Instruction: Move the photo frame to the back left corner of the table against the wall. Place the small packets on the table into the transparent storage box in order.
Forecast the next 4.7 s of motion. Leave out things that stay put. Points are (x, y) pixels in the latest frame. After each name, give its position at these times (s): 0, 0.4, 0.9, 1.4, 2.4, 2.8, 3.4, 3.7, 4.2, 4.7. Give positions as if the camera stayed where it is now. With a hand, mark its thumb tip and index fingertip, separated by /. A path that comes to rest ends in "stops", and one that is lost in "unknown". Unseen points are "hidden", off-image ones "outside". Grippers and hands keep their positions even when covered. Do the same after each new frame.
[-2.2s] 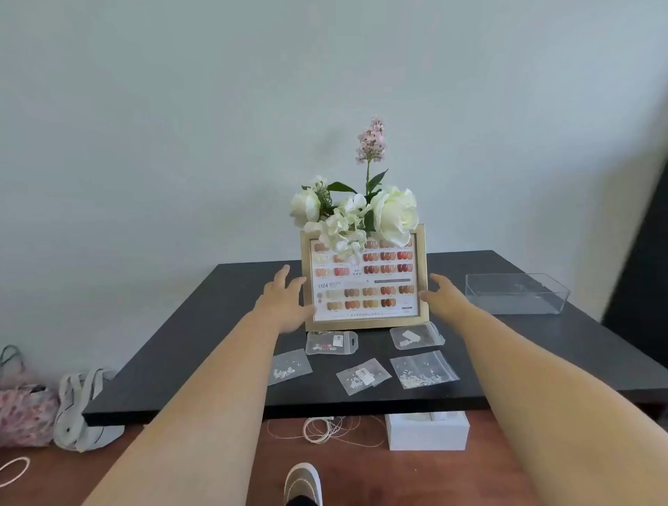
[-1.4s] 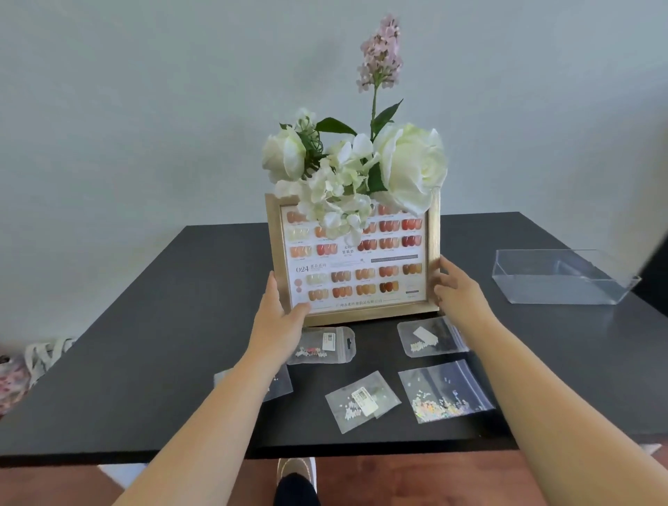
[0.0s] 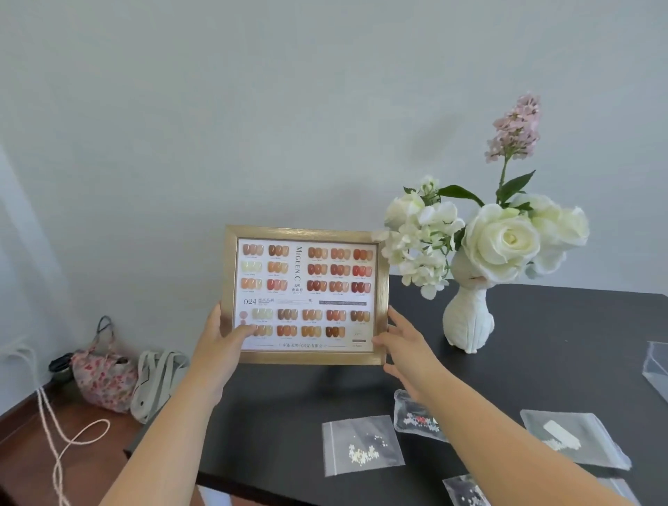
wooden photo frame with nail color chart: (306, 296) (299, 274) (322, 253) (337, 246) (345, 254) stops
clear zip bag of white beads: (362, 444) (362, 444) (362, 444) (362, 444) (362, 444) (362, 444) (362, 444) (362, 444) (361, 430) (353, 395)
clear pouch of red and white charms: (420, 417) (420, 417) (420, 417) (420, 417) (420, 417) (420, 417) (420, 417) (420, 417) (426, 414) (432, 398)
left hand: (256, 319)/(235, 299) (262, 301)/(237, 285) (297, 279)/(278, 260) (311, 270)/(293, 244) (306, 286)/(289, 256) (312, 282)/(292, 265) (344, 310)/(339, 299) (368, 358)/(371, 366) (377, 442)/(371, 405) (363, 398)/(358, 351)
right hand: (376, 338)/(383, 309) (364, 304)/(365, 278) unknown

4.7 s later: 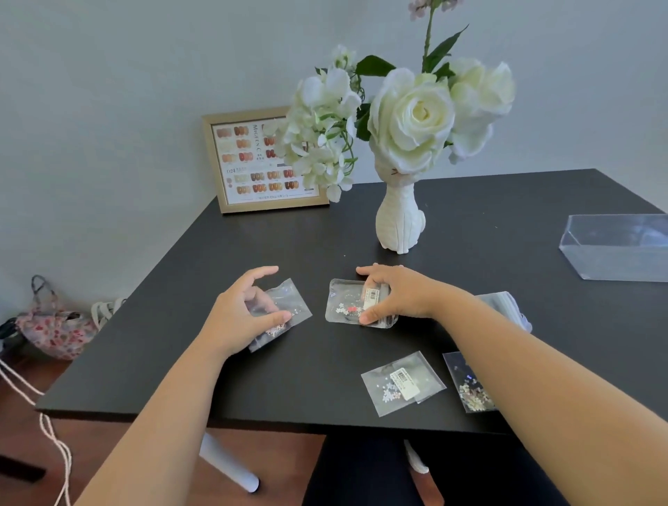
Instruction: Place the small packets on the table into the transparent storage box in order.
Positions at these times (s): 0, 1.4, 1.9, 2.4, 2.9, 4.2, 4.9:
clear zip bag of white beads: (280, 313) (658, 224) (640, 247) (622, 254) (622, 254) (622, 254) hidden
clear pouch of red and white charms: (359, 303) outside outside outside outside outside hidden
clear pouch of white charms: (506, 310) (506, 310) (506, 310) (506, 310) (506, 310) (565, 296) outside
clear zip bag of colorful beads: (470, 384) (470, 384) (470, 384) (470, 384) (470, 384) (486, 346) (528, 304)
left hand: (289, 314)/(279, 270) (656, 205)/(667, 198) (636, 224)/(641, 219) (618, 223)/(608, 211) (519, 278)/(531, 266) (492, 376)/(477, 349) (525, 323)/(531, 293)
right hand: (360, 321)/(362, 303) outside outside outside (588, 271)/(570, 265) (587, 312)/(597, 310) outside

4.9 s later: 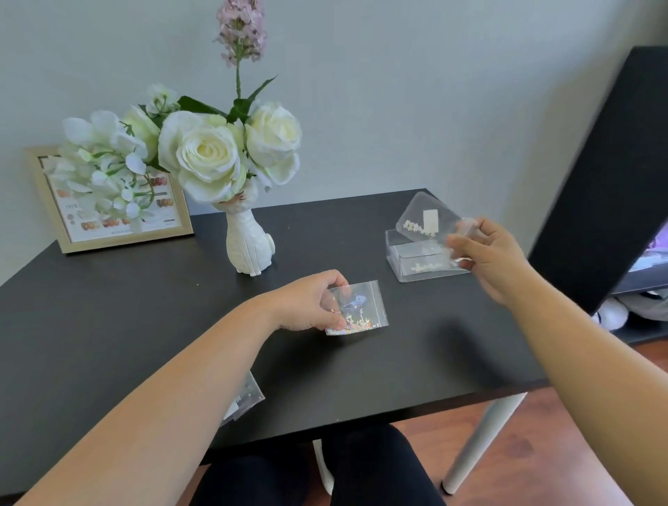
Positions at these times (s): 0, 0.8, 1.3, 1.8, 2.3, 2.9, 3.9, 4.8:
clear pouch of white charms: (433, 222) (456, 249) hidden hidden hidden hidden hidden hidden
clear zip bag of colorful beads: (356, 308) (421, 234) (417, 265) (417, 265) (417, 265) (417, 265) hidden hidden
small labeled bag of silver charms: (243, 400) (243, 400) (243, 400) (243, 400) (217, 407) (311, 336) (436, 228) (426, 253)
left hand: (341, 326)/(346, 299) (411, 239)/(426, 220) (404, 229)/(406, 209) (313, 318)/(315, 295) (252, 419)/(251, 366) (339, 303)/(325, 315) (418, 237)/(434, 205) (402, 251)/(393, 233)
right hand: (447, 240)/(461, 233) (475, 237)/(463, 236) (470, 240)/(465, 226) (447, 259)/(436, 248) (429, 268)/(419, 251) (429, 270)/(419, 252) (463, 269)/(469, 233) (463, 273)/(455, 253)

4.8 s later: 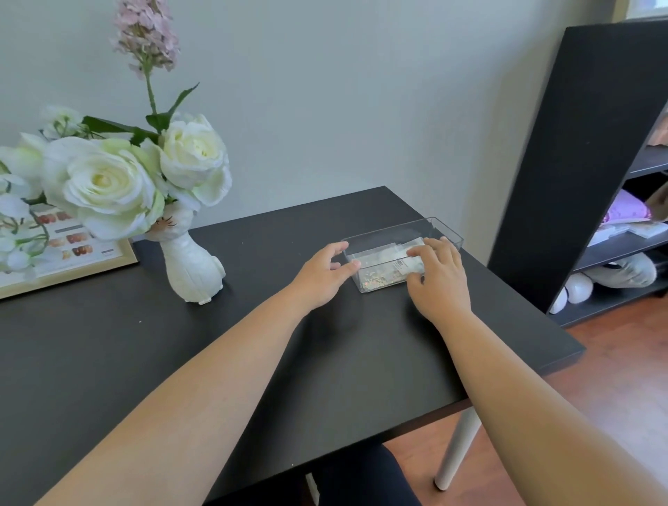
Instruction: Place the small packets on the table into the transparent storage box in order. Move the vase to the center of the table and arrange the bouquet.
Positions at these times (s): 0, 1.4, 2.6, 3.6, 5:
white cat-shaped vase: (190, 262) (190, 262) (205, 234) (192, 227) (192, 227)
bouquet of white and pink flowers: (104, 175) (104, 175) (149, 152) (130, 135) (140, 135)
left hand: (356, 260)/(347, 241) (187, 297)/(173, 283) (202, 250)/(191, 240) (72, 130)/(56, 116) (78, 131)/(85, 119)
right hand: (421, 275)/(412, 255) (232, 288)/(234, 263) (221, 252)/(236, 223) (189, 132)/(198, 102) (147, 92)/(163, 82)

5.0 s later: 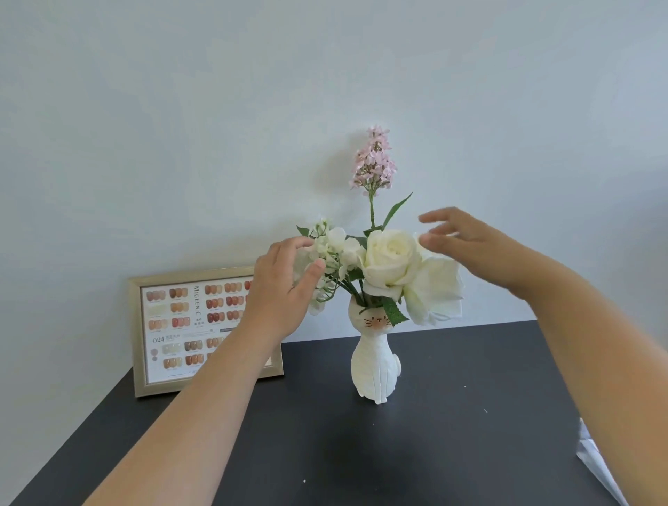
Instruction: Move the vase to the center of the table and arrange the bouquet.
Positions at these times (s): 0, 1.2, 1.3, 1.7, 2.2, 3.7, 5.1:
left hand: (318, 259)/(314, 243) (346, 253)/(346, 233) (341, 248)/(334, 225) (338, 248)/(337, 227) (317, 239)/(317, 237) (348, 233)/(342, 232) (341, 249)/(339, 233)
right hand: (420, 235)/(415, 219) (432, 246)/(437, 237) (421, 251)/(425, 240) (411, 232)/(406, 236) (416, 225)/(402, 232) (376, 208)/(389, 209) (376, 216)/(380, 215)

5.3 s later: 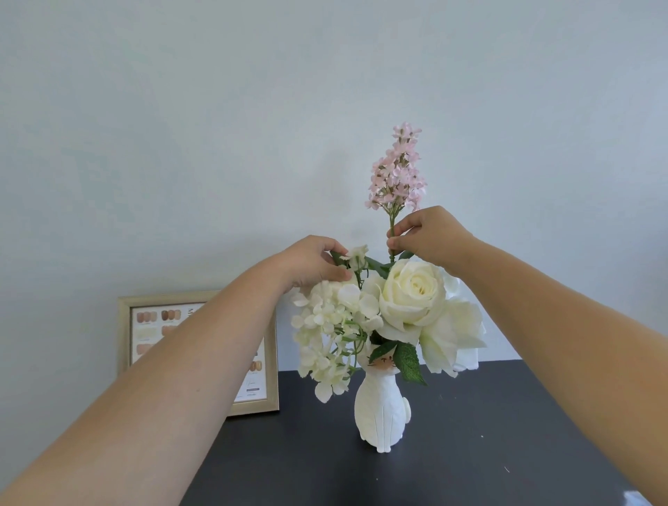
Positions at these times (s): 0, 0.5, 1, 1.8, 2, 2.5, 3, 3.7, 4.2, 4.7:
left hand: (353, 273)/(348, 257) (335, 259)/(350, 257) (335, 255)/(339, 248) (334, 253)/(337, 244) (343, 254)/(344, 245) (299, 261)/(305, 249) (306, 257)/(324, 257) (296, 298)/(298, 277) (354, 319)/(336, 274) (352, 313)/(359, 289)
right hand: (385, 243)/(389, 242) (372, 241)/(377, 241) (375, 279)/(372, 277) (380, 275)/(407, 260) (380, 275)/(406, 262) (460, 249)/(453, 243) (446, 252)/(433, 244) (473, 304)/(462, 285) (393, 346)/(386, 308) (379, 390)/(379, 331)

